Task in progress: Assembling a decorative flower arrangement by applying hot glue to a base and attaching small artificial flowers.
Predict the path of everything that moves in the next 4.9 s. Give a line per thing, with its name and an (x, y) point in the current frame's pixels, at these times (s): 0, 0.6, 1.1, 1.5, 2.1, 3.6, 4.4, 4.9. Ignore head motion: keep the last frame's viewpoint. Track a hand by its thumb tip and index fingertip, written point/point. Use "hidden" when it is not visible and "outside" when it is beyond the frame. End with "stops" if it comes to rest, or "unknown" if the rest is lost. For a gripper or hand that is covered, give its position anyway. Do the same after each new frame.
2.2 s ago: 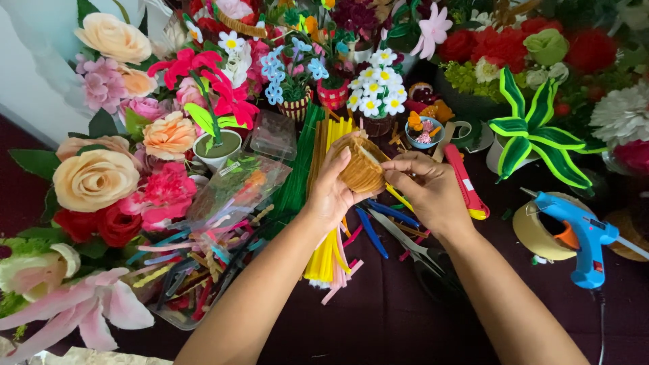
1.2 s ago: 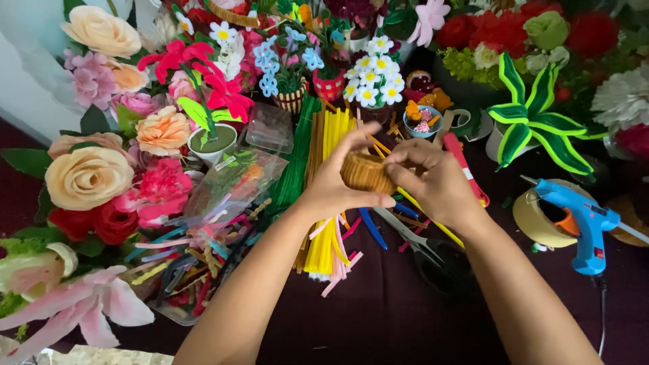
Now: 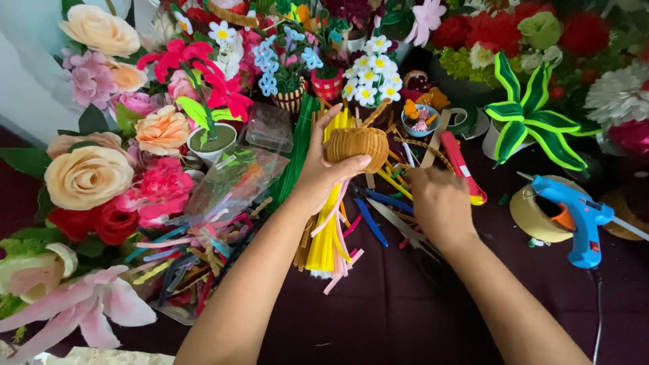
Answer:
blue-handled cutting pliers: (368, 210) (379, 201) (408, 169) (406, 174) (404, 175) (394, 175) (395, 186) (372, 223)
left hand: (371, 162)/(342, 107) (367, 159)/(344, 111) (374, 158)/(345, 114) (388, 170)/(361, 121) (384, 170)/(364, 124) (377, 173)/(363, 126) (370, 169)/(357, 122) (367, 159)/(338, 113)
right hand: (417, 178)/(416, 183) (377, 219)/(390, 184) (397, 187)/(413, 154) (394, 191)/(413, 154) (391, 190)/(407, 160) (388, 188)/(389, 183) (404, 178)/(377, 192) (362, 241)/(380, 204)

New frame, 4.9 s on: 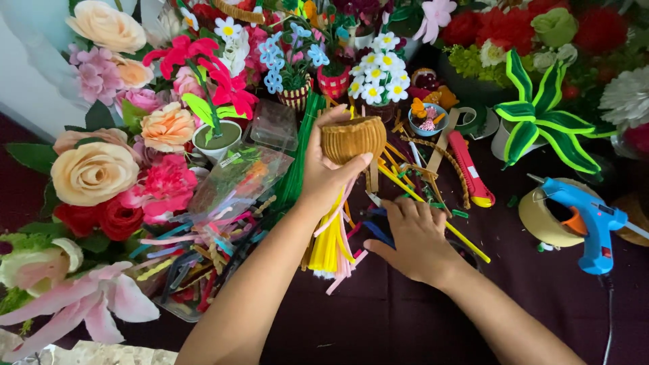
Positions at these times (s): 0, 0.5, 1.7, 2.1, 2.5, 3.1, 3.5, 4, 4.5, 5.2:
small tan woven pot with white center: (353, 140) (368, 153) (372, 161) (367, 158) (363, 158) (369, 152) (379, 166) (385, 186) (385, 190) (384, 184)
left hand: (373, 158)/(345, 110) (388, 178)/(368, 122) (379, 160)/(376, 127) (381, 166)/(364, 114) (381, 193)/(363, 133) (390, 189)/(366, 121) (374, 162)/(378, 132) (387, 178)/(389, 147) (381, 181)/(386, 156) (355, 136)/(354, 136)
right hand: (366, 241)/(385, 204) (402, 150)/(396, 134) (397, 159)/(392, 151) (393, 160)/(387, 156) (378, 175)/(378, 162) (389, 156)/(394, 127) (394, 154)/(394, 134) (385, 166)/(383, 159) (385, 164)/(378, 156) (392, 175)/(388, 161)

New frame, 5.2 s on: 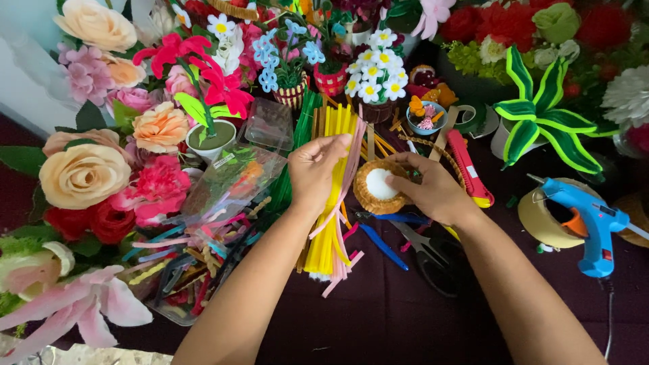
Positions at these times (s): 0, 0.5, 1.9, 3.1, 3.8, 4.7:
small tan woven pot with white center: (381, 186) (391, 174) (386, 186) (381, 172) (379, 170) (368, 158)
left hand: (351, 137)/(350, 137) (348, 142)/(346, 140) (381, 219)/(388, 160) (381, 205)/(383, 145) (356, 131)/(386, 147) (353, 146)/(359, 136)
right hand: (389, 176)/(385, 161) (402, 166)/(404, 151) (393, 162)/(391, 158) (422, 139)/(429, 151) (381, 163)/(381, 134) (396, 152)/(398, 137)

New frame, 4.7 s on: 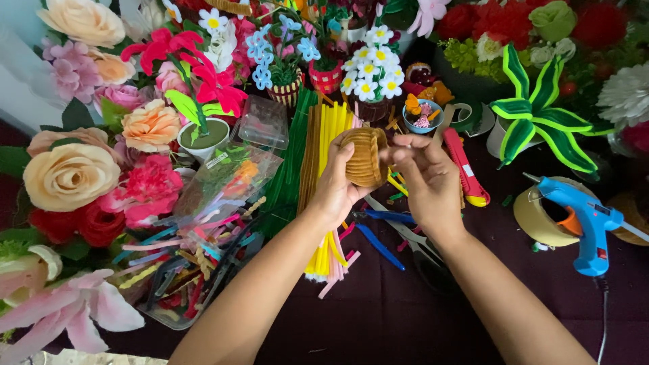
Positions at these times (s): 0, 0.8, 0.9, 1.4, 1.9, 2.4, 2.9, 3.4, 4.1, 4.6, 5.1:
left hand: (349, 145)/(354, 135) (338, 137)/(356, 139) (336, 136)/(360, 140) (337, 139)/(369, 148) (343, 144)/(367, 148) (332, 140)/(369, 149) (330, 135)/(367, 144) (330, 136)/(369, 149) (334, 139)/(361, 149) (331, 134)/(365, 146) (345, 140)/(358, 147)
right hand: (392, 151)/(394, 137) (396, 150)/(406, 142) (396, 152)/(397, 151) (377, 168)/(382, 158) (376, 168)/(390, 154) (370, 175)/(381, 155) (397, 155)/(402, 140) (382, 170)/(391, 155) (377, 169)/(389, 145) (389, 161)/(406, 133) (383, 165)/(385, 153)

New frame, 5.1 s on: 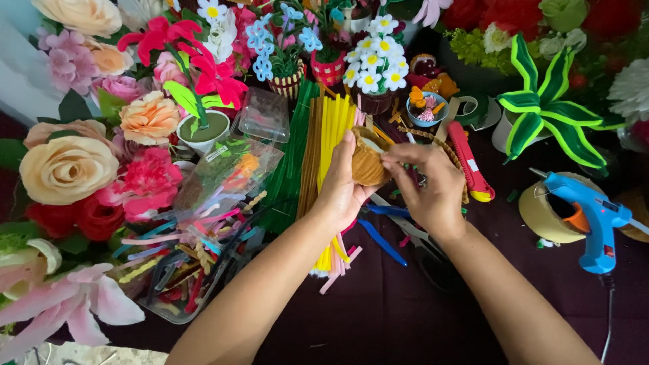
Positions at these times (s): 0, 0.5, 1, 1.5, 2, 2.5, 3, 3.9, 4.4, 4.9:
small tan woven pot with white center: (369, 156) (364, 154) (365, 157) (369, 161) (371, 161) (377, 181) (375, 182) (363, 157) (364, 159) (367, 164)
left hand: (348, 133)/(361, 141) (331, 130)/(365, 141) (332, 129)/(367, 141) (345, 137)/(363, 129) (346, 136)/(365, 130) (368, 152)/(358, 141) (368, 147)/(374, 148) (336, 132)/(360, 143) (342, 132)/(357, 143) (347, 138)/(355, 147)
right hand: (386, 159)/(389, 147) (379, 163)/(381, 150) (426, 127)/(425, 134) (385, 152)/(392, 144) (389, 152)/(397, 148) (382, 157)/(382, 147) (380, 162)/(373, 155) (414, 144)/(414, 138) (410, 151)/(408, 147) (366, 196)/(396, 127)

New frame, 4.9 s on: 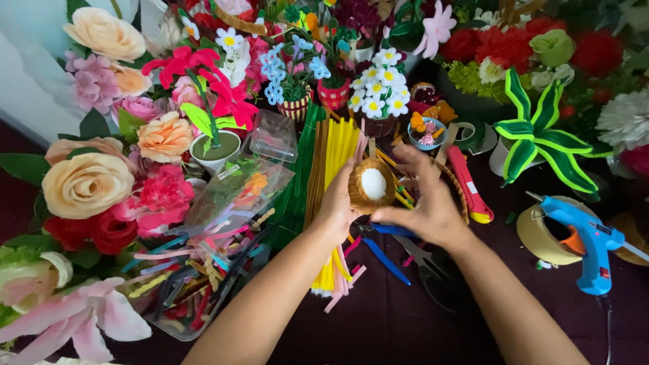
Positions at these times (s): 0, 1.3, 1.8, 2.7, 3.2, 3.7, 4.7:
small tan woven pot with white center: (371, 185) (421, 171) (422, 174) (441, 150) (411, 135) (384, 120) hidden
blue-handled cutting pliers: (383, 241) (383, 241) (383, 241) (383, 241) (383, 241) (383, 241) (397, 190)
white daisies in dark brown pot: (378, 94) (378, 94) (378, 96) (372, 63) (359, 40) (362, 59) (375, 92)
single long yellow pipe cleaner: (426, 226) (426, 226) (426, 226) (426, 226) (426, 226) (426, 226) (471, 207)
left hand: (352, 159)/(359, 168) (398, 191)/(386, 181) (386, 140)/(356, 126) (389, 107)/(358, 81) (387, 89)/(349, 56) (389, 101)/(350, 77) (403, 144)/(371, 106)
right hand: (370, 215)/(399, 150) (411, 187)/(437, 136) (410, 191)/(433, 145) (428, 165)/(462, 119) (368, 137)/(384, 107) (354, 189)/(365, 171) (388, 198)/(394, 176)

